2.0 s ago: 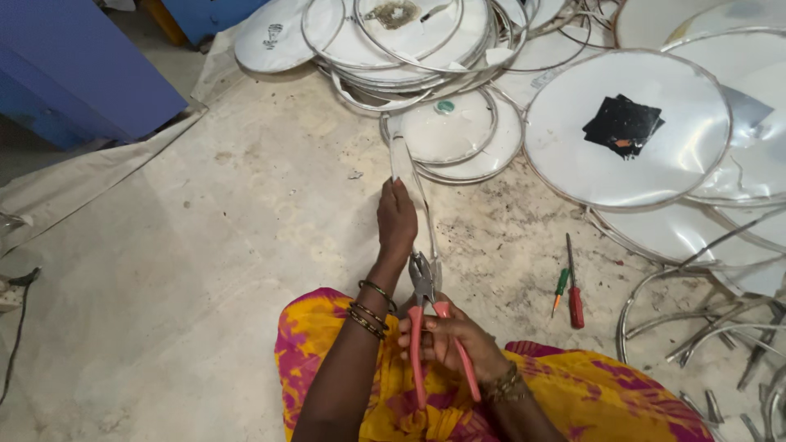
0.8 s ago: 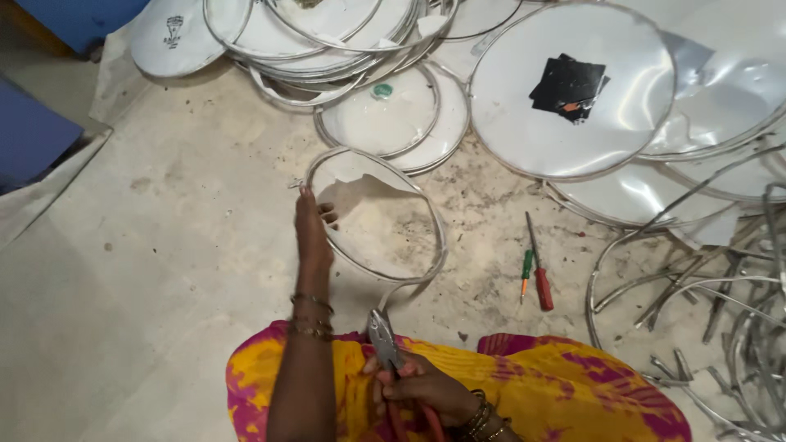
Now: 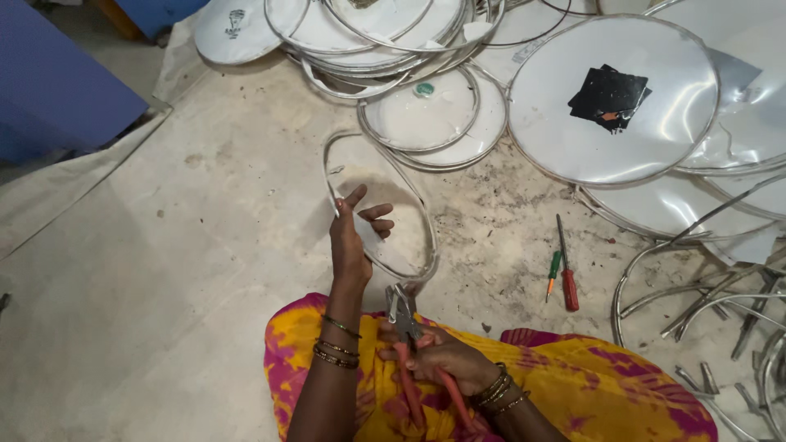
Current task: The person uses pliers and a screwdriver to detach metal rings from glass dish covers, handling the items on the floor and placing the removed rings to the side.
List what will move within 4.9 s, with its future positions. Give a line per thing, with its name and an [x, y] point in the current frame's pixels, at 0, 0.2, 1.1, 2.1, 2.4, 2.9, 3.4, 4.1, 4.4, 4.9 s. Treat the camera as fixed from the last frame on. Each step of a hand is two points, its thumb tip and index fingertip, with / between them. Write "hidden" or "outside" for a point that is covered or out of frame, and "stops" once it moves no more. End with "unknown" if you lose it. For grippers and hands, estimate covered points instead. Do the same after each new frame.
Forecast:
red-handled pliers: [411, 341] [414, 337] [439, 349] [446, 282] [457, 271] [464, 269] [471, 262] stops
rim with torn white plastic film: [381, 206] [389, 209] [407, 187] [375, 204] stops
curved metal strip: [411, 287] [412, 289] [443, 274] [454, 234] [458, 224] [427, 201] [460, 251] [431, 238] [435, 237] [431, 224]
left hand: [335, 201]/[362, 189] [344, 195]/[364, 183] [365, 133]/[362, 125] [418, 269]/[419, 275] [418, 266]/[417, 271] [412, 245]/[413, 247] [435, 282]/[437, 287] [392, 220]/[404, 213] [287, 203]/[293, 203] [332, 220]/[321, 224]
right hand: [411, 363]/[387, 325] [412, 356]/[389, 324] [439, 320]/[426, 318] [446, 303]/[447, 287] [459, 283]/[446, 256] [464, 279]/[464, 258] [472, 254]/[467, 259] [439, 278]/[442, 264] [442, 269]/[429, 248] [440, 253]/[433, 244]

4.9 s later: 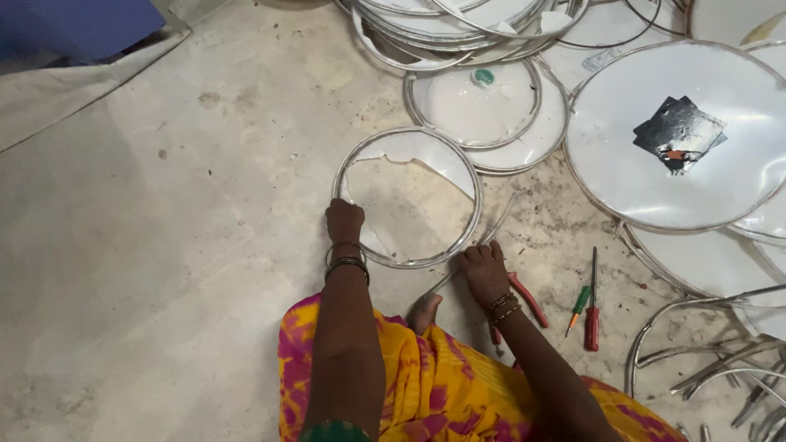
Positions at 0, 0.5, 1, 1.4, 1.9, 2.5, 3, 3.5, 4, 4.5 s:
rim with torn white plastic film: [407, 198] [408, 198] [433, 176] [449, 204] [442, 213] [438, 200] [460, 189] [496, 216] [711, 168] [658, 232]
thin dark wire ring: hidden hidden hidden hidden hidden hidden [439, 204] [465, 222] [352, 185] [408, 177]
left hand: [353, 203]/[339, 205] [348, 215]/[334, 215] [378, 190]/[373, 193] [412, 222]/[402, 227] [419, 216]/[407, 227] [436, 217]/[424, 213] [399, 213]/[401, 204] [403, 193]/[413, 190] [308, 187]/[318, 177] [351, 195]/[368, 185]
right hand: [468, 264]/[462, 254] [640, 253]/[633, 235] [759, 302]/outside [435, 286]/[434, 254] [421, 240]/[425, 239] [441, 214]/[441, 216] [493, 168]/[489, 168] [532, 149]/[526, 152] outside [516, 225]/[527, 199]

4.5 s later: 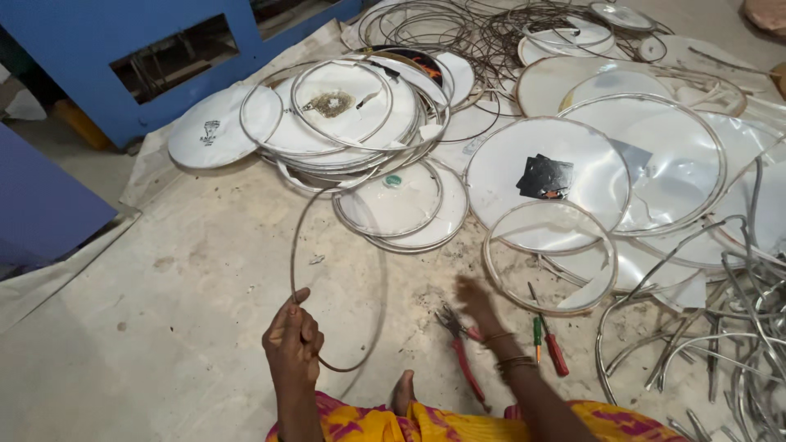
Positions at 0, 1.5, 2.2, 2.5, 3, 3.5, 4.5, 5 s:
silver metal ring with film remnants: hidden [391, 191] [398, 240] [402, 248] [407, 243] stops
round cover with green sticker: [389, 196] [392, 198] [403, 239] [407, 247] [413, 241] stops
white round cover with metal rim: [413, 207] [415, 207] [429, 243] [430, 251] stops
small metal scrap: [316, 259] [316, 259] [316, 259] [316, 259] [332, 283] [350, 309] hidden hidden
left hand: [293, 306]/[307, 294] [362, 310]/[363, 297] [395, 320]/[392, 311] [405, 316]/[400, 301] [340, 318]/[345, 305] [310, 300]/[313, 289] [318, 311]/[317, 303] [324, 304]/[327, 295]
right hand: [450, 291]/[451, 267] [418, 256]/[417, 244] [425, 295]/[417, 284] [406, 300]/[402, 282] [343, 282]/[327, 263] [373, 321]/[370, 314] [588, 265]/[593, 244] [459, 279]/[456, 283]

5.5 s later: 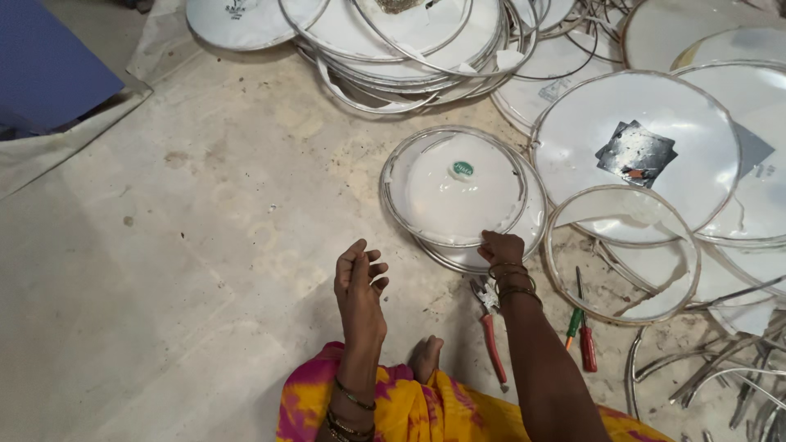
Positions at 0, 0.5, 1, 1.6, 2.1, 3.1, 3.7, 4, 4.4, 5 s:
silver metal ring with film remnants: [453, 187] [463, 177] [532, 207] [546, 277] [539, 270] [530, 281] [544, 269] [558, 264] [561, 275] [445, 300]
left hand: [362, 255]/[367, 243] [366, 251]/[368, 239] [368, 251]/[360, 239] [420, 280]/[426, 261] [418, 276]/[425, 260] [412, 272]/[413, 253] [405, 271]/[407, 254] [401, 266]/[402, 250] [438, 295]/[408, 246] [380, 275]/[361, 254]
right hand: [484, 230]/[487, 237] [497, 208]/[509, 208] [607, 238]/[610, 219] [634, 292]/[632, 284] [618, 290]/[614, 285] [614, 289]/[606, 286] [625, 295]/[622, 287] [647, 301]/[642, 290] [573, 332]/[569, 316] [469, 359]/[465, 333]

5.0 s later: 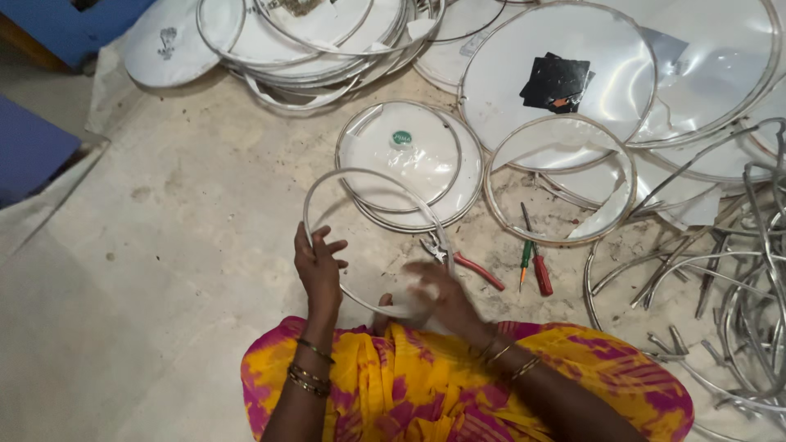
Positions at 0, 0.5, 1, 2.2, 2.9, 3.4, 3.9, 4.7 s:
red-handled pliers: [453, 263] [453, 263] [453, 263] [453, 263] [456, 262] [456, 257] [489, 264] [487, 338]
silver metal ring with film remnants: [377, 243] [376, 232] [361, 203] [369, 168] [306, 178] [263, 229] [280, 253] [276, 238]
left hand: [319, 234]/[304, 221] [316, 227]/[316, 211] [265, 224]/[269, 207] [284, 231]/[281, 212] [218, 262]/[217, 233] [113, 359]/[124, 308] [100, 363]/[112, 309] outside/[25, 316]
right hand: [412, 291]/[407, 270] [453, 273]/[447, 273] [456, 250]/[454, 241] [464, 249]/[465, 236] [466, 280]/[466, 271] [453, 260]/[465, 266] [494, 275]/[477, 253] [495, 350]/[470, 323]

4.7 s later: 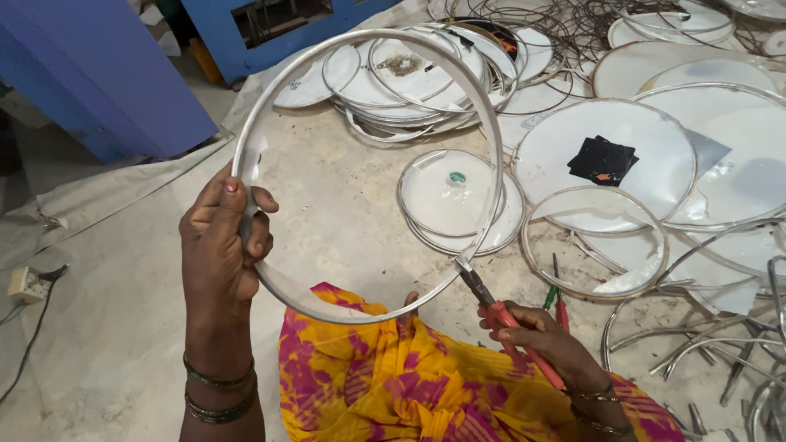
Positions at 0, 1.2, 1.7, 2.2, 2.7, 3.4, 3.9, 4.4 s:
red-handled pliers: [497, 313] [492, 314] [475, 303] [474, 302] [471, 290] [472, 281] [467, 325] [496, 341]
silver metal ring with film remnants: [368, 176] [367, 174] [354, 186] [354, 197] [405, 199] [451, 186] [425, 228] [466, 241]
left hand: [230, 181]/[250, 156] [227, 172]/[254, 153] [237, 178]/[251, 163] [240, 185]/[256, 175] [304, 225]/[320, 210] [375, 190]/[386, 179] [374, 241]/[386, 237] [394, 232]/[404, 230]
right hand: [503, 331]/[487, 316] [497, 326]/[482, 310] [477, 314]/[476, 326] [473, 330]/[483, 334] [470, 308]/[479, 313] [467, 306]/[472, 313] [456, 349]/[465, 335] [487, 351]/[482, 331]

